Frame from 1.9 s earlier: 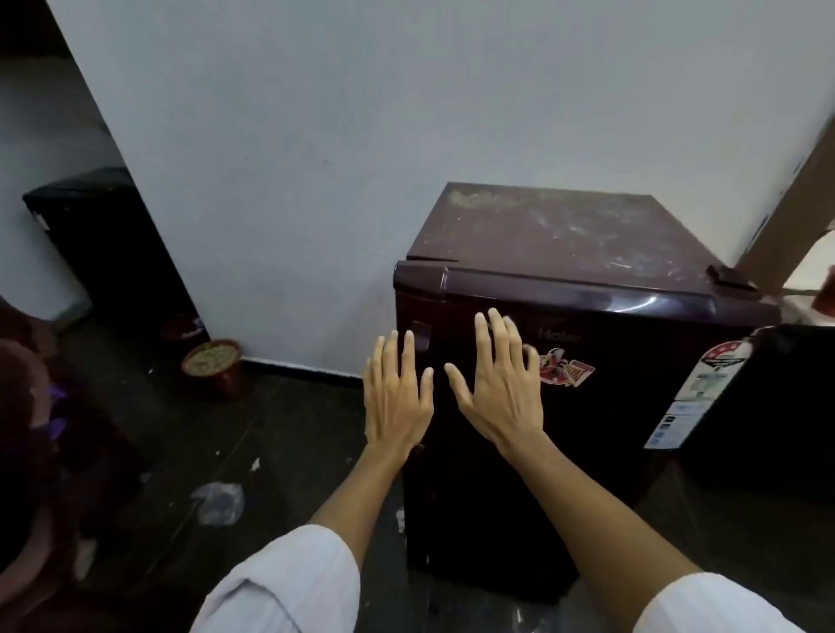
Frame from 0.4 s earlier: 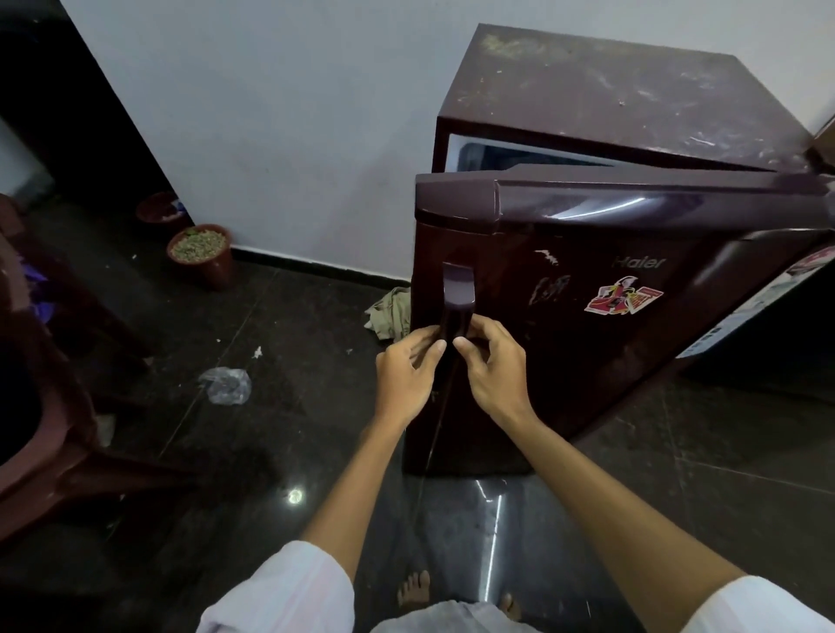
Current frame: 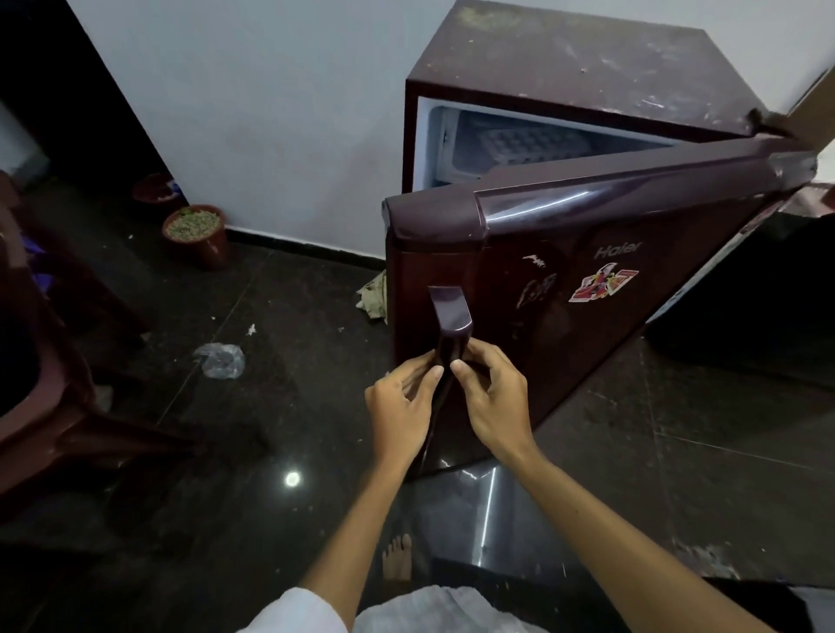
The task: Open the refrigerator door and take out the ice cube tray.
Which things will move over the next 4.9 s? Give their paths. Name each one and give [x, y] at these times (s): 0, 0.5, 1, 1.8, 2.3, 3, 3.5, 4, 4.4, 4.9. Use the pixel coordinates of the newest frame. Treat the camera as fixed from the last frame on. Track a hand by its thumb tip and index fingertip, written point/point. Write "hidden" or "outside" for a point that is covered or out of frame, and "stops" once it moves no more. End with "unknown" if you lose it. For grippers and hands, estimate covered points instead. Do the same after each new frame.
maroon refrigerator door: [561, 287] [593, 335] [639, 370] [597, 388] stops
white ice cube tray: [535, 145] [535, 145] [535, 145] [535, 145] [535, 145] [535, 145] [535, 145] [523, 147] [530, 150] [524, 162]
left hand: [439, 370]/[433, 352] [588, 555]/[585, 522] outside [658, 627]/[667, 590] [539, 497]/[531, 446] [497, 262]/[489, 233] [506, 161]/[497, 139] [498, 139]/[483, 137] [483, 140]/[485, 144] [462, 169]/[478, 174]
right hand: [458, 362]/[458, 340] [626, 534]/[622, 502] outside outside [540, 512]/[575, 460] [509, 255]/[545, 228] [534, 167]/[557, 143] [554, 137]/[576, 128] [573, 141]/[586, 142] [582, 158]/[577, 164]

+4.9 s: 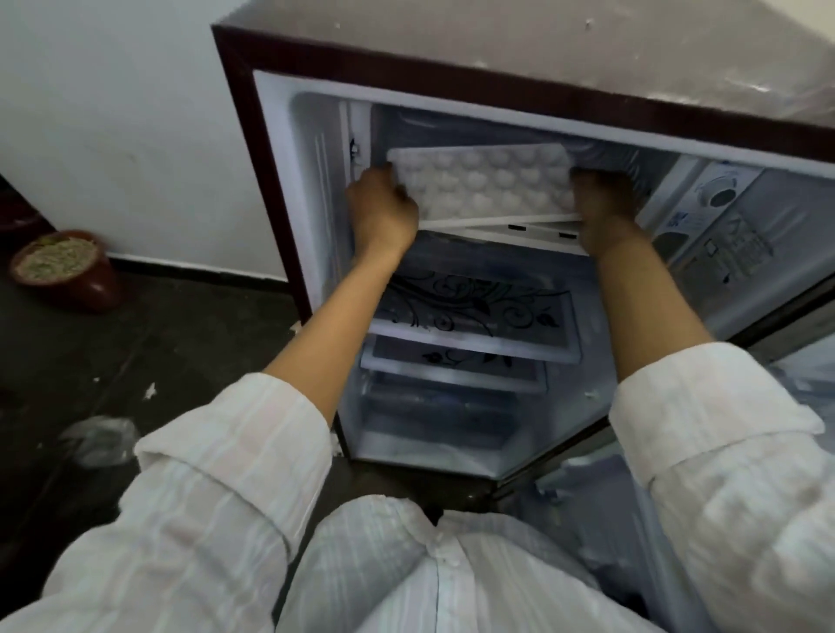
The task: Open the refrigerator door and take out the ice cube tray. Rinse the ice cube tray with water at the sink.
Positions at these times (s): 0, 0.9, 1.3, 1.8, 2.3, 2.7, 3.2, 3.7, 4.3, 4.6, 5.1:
white ice cube tray: [484, 185] [340, 448] outside hidden hidden hidden hidden hidden hidden hidden hidden
left hand: [383, 200]/[410, 209] [203, 551]/[180, 512] outside unknown
right hand: [575, 174]/[568, 185] [428, 382]/[420, 384] [243, 610]/[236, 610] outside unknown

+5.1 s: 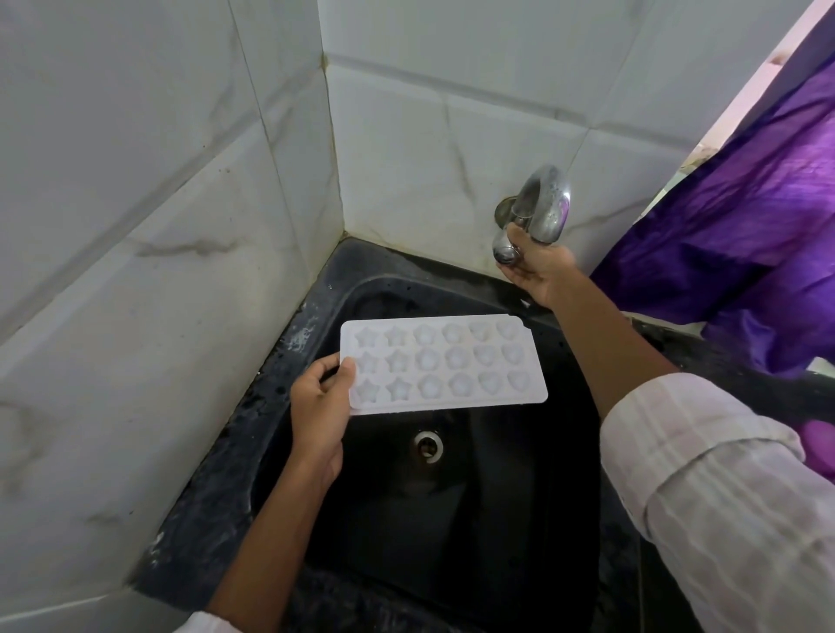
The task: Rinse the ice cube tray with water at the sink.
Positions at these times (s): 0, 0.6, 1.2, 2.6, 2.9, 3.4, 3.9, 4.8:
white ice cube tray: [442, 363] [444, 358] [429, 354] [432, 363] [431, 361] [427, 352] [435, 352] [426, 350]
right hand: [503, 234]/[511, 244] [502, 238]/[511, 246] [501, 282]/[488, 307] [505, 238]/[507, 245] [507, 241]/[506, 245] [512, 283]/[490, 302] [497, 312]/[497, 315] [492, 309]/[489, 317]

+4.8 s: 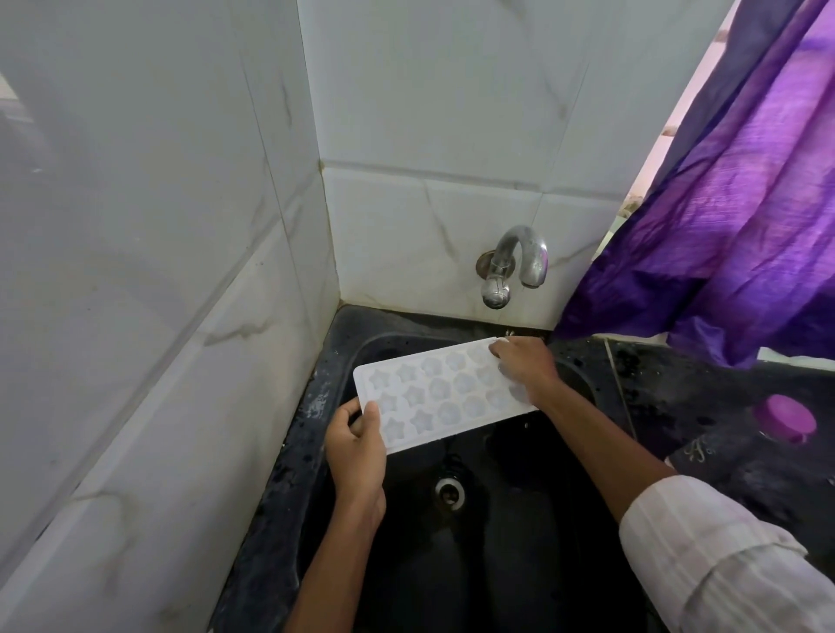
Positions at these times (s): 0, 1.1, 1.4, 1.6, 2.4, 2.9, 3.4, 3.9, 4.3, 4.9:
white ice cube tray: [446, 393] [461, 387] [468, 394] [462, 397] [450, 382] [454, 388] [460, 388] [461, 384] stops
left hand: [370, 401]/[372, 397] [422, 414]/[424, 422] [417, 435]/[414, 434] [410, 438]/[407, 436] [406, 419]/[408, 421] [406, 424]/[406, 424] [416, 425]/[416, 427] [405, 426]/[406, 425] [405, 422]/[406, 422] [407, 420]/[406, 417]
right hand: [494, 347]/[493, 354] [507, 351]/[503, 345] [523, 338]/[508, 338] [514, 345]/[503, 341] [490, 328]/[491, 328] [492, 335]/[495, 337] [498, 333]/[502, 338] [503, 282]/[503, 302] [497, 289]/[502, 299] [497, 293]/[506, 297]

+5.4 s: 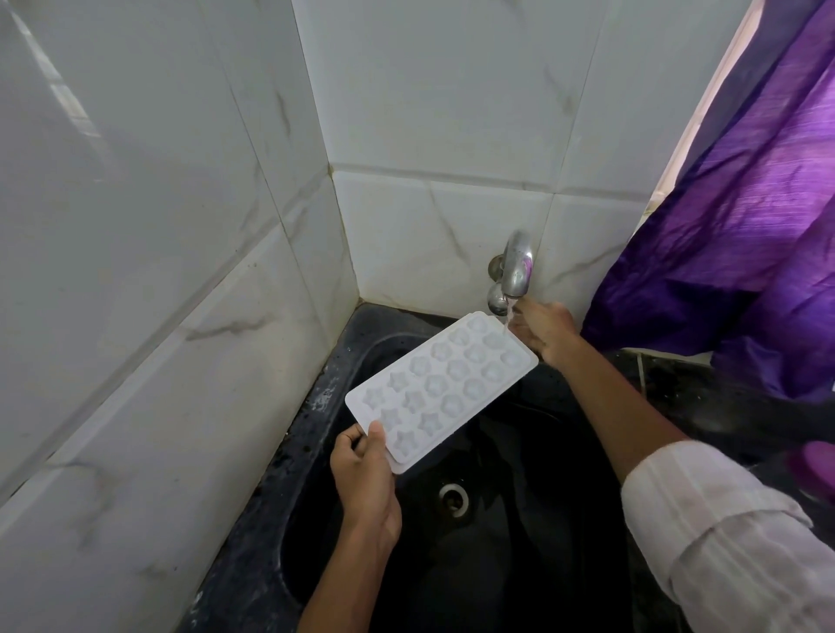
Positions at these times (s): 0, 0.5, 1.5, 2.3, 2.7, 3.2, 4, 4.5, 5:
white ice cube tray: [441, 389] [442, 395] [438, 397] [419, 397] [435, 394] [436, 390] [434, 393] [437, 395] [448, 397]
right hand: [508, 294]/[510, 313] [490, 346]/[494, 344] [489, 350]/[489, 353] [511, 365]/[506, 360] [511, 360]/[501, 352] [499, 367]/[498, 358] [498, 367]/[495, 360] [501, 372]/[496, 365] [511, 376]/[510, 366]

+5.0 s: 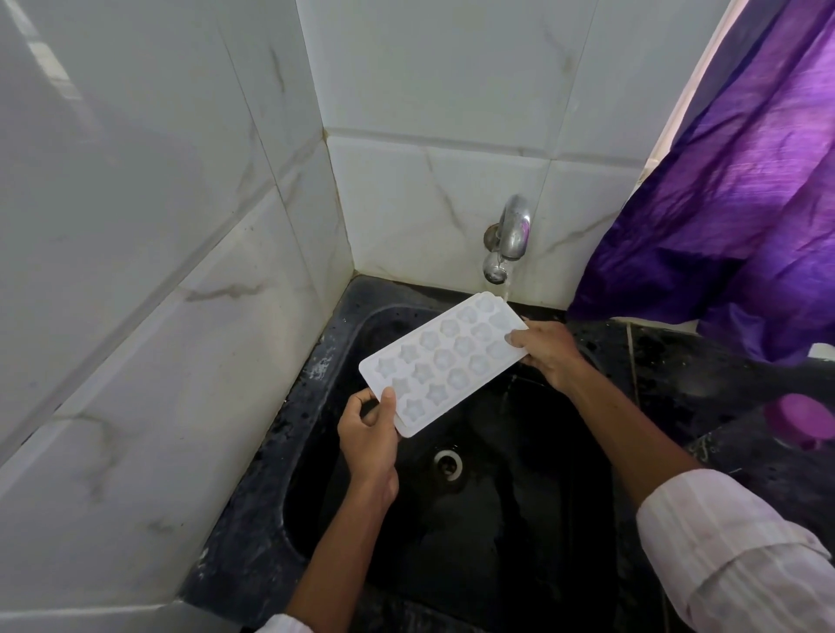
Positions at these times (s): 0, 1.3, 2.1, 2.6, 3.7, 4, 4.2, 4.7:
white ice cube tray: [445, 362] [466, 370] [458, 374] [441, 381] [450, 348] stops
left hand: [390, 389]/[388, 391] [412, 391]/[407, 376] [400, 398]/[399, 384] [383, 403]/[384, 391] [400, 373]/[396, 363] [405, 370]/[398, 359] [405, 370]/[400, 357] [405, 378]/[400, 368]
right hand: [506, 342]/[505, 332] [487, 321]/[526, 321] [483, 324]/[508, 327] [474, 393]/[479, 357] [486, 381]/[491, 318] [487, 378]/[494, 315] [484, 374]/[492, 311] [480, 378]/[491, 319]

